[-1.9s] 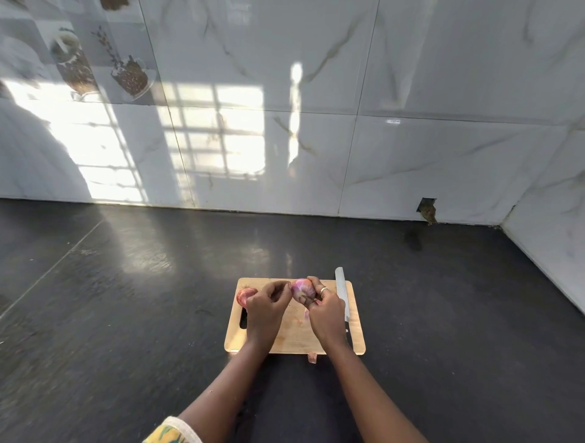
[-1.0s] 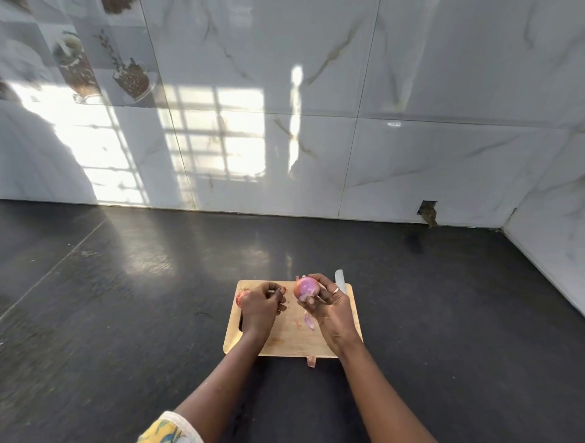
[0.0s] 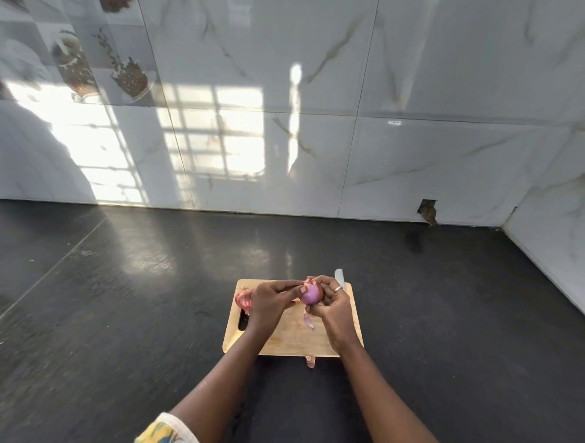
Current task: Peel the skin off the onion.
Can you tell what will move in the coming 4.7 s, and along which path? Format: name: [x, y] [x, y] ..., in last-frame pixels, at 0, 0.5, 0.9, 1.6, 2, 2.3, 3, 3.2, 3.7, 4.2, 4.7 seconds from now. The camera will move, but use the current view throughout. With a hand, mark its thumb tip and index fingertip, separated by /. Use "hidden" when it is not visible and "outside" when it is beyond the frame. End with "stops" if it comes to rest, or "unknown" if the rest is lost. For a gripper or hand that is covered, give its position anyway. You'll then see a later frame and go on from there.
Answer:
left hand: [304, 288]/[304, 281] [290, 285]/[292, 286] [281, 304]/[288, 294] [300, 291]/[299, 285] [298, 288]/[300, 280] [298, 287]/[297, 279] [295, 283]/[294, 280] [301, 293]/[300, 286] [300, 295]/[299, 297] [292, 298]/[287, 300] [291, 300]/[291, 296]
right hand: [307, 310]/[310, 284] [294, 309]/[313, 285] [295, 307]/[312, 285] [296, 308]/[306, 281] [293, 304]/[305, 278] [291, 303]/[305, 277] [293, 306]/[309, 280] [295, 307]/[309, 282] [296, 312]/[308, 285] [310, 297]/[317, 283] [314, 293]/[313, 281]

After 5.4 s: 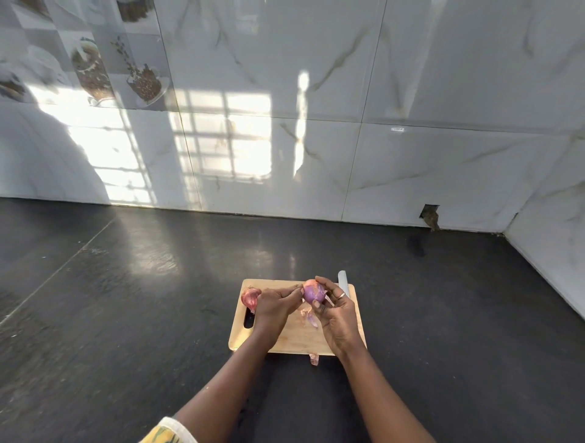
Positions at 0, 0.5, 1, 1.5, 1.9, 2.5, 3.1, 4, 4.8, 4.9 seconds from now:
left hand: [303, 291]/[305, 286] [297, 305]/[293, 300] [299, 300]/[297, 293] [305, 293]/[303, 282] [305, 288]/[304, 279] [309, 289]/[305, 280] [311, 288]/[308, 281] [306, 290]/[307, 275] [306, 292]/[306, 280] [308, 292]/[309, 283]
right hand: [308, 302]/[314, 280] [323, 290]/[319, 282] [308, 305]/[318, 287] stops

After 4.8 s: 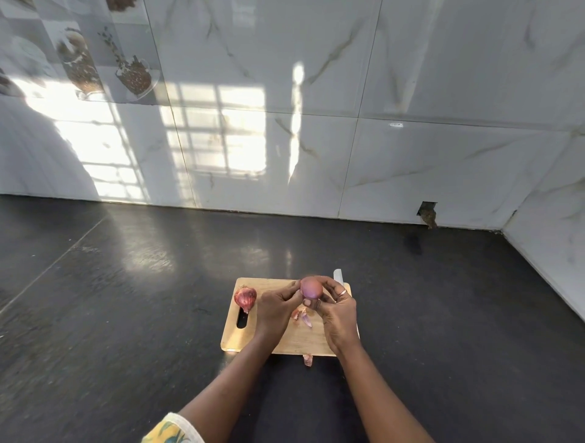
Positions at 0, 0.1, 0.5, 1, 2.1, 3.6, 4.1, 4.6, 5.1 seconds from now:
left hand: [300, 292]/[300, 280] [302, 292]/[304, 282] [296, 289]/[298, 282] [296, 292]/[296, 285] [304, 293]/[300, 279] [295, 290]/[296, 282] [298, 290]/[297, 286] stops

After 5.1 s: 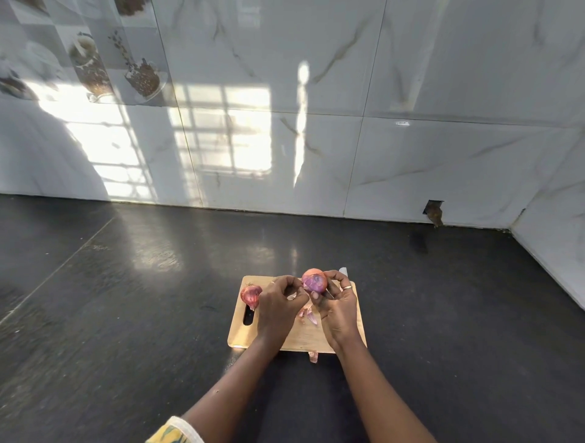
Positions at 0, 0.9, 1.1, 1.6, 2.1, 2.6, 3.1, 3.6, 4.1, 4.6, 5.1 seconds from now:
small purple onion: [314, 280] [309, 287] [311, 288] [316, 286] [318, 283] [316, 293] [318, 296] [318, 294] [318, 292] [313, 289] [314, 289]
left hand: [303, 294]/[302, 288] [291, 286]/[294, 282] [297, 285]/[295, 284] [292, 288]/[286, 290] [297, 306]/[305, 297] [310, 290]/[309, 274] [309, 289]/[311, 282] [304, 288]/[305, 281] [307, 292]/[308, 278] [297, 285]/[300, 277] [302, 289]/[310, 280]
right hand: [309, 298]/[323, 275] [300, 303]/[311, 279] [301, 301]/[315, 281] [303, 295]/[322, 282] [312, 295]/[319, 275] [314, 319]/[318, 283] [314, 318]/[314, 286] [317, 318]/[312, 285] [308, 313]/[318, 283] [309, 295]/[312, 281] [318, 286]/[311, 284]

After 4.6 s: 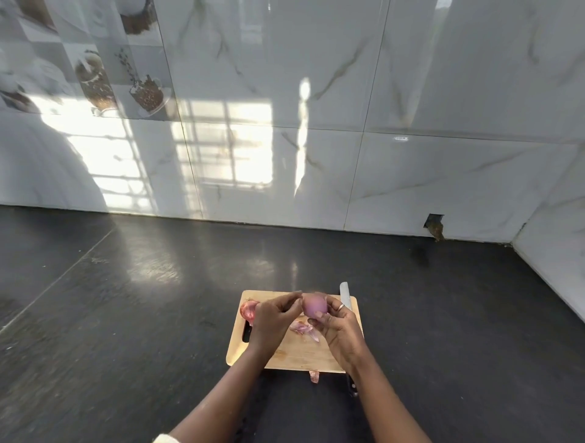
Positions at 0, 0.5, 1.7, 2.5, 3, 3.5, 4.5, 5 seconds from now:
small purple onion: [314, 305] [315, 305] [324, 298] [316, 301] [316, 300] [316, 301] [318, 305] [318, 306]
left hand: [298, 301]/[301, 292] [303, 305]/[311, 296] [297, 308]/[300, 306] [310, 298]/[310, 293] [305, 293]/[309, 292] [303, 298]/[307, 292] [310, 303]/[310, 294] [305, 302]/[312, 296]
right hand: [310, 312]/[313, 297] [319, 302]/[312, 300] [331, 283]/[316, 300] [317, 293]/[320, 301] stops

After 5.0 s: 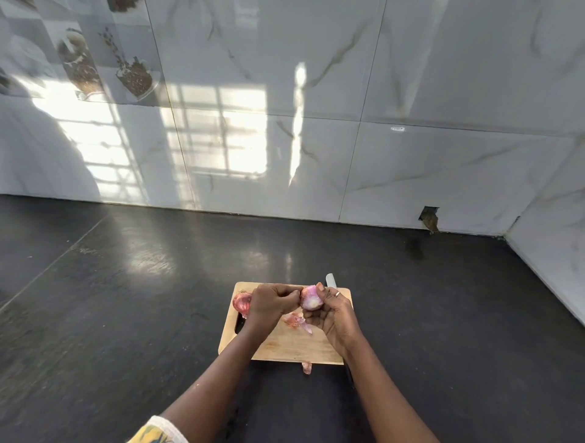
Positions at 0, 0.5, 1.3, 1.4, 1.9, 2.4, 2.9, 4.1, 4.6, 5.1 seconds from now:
left hand: [298, 294]/[306, 288] [306, 298]/[306, 287] [303, 294]/[308, 290] [304, 293]/[309, 291] [303, 289]/[306, 281] [301, 292]/[305, 281] [306, 292]/[306, 281] [297, 295]/[296, 296] [301, 298]/[298, 292] [285, 297]/[286, 293]
right hand: [315, 285]/[308, 294] [316, 282]/[307, 293] [311, 291]/[311, 292] [310, 291]/[311, 291] [311, 290]/[312, 286] [309, 294]/[313, 287] [310, 294]/[314, 286] [305, 310]/[319, 295] [307, 309]/[316, 295] [297, 306]/[307, 294]

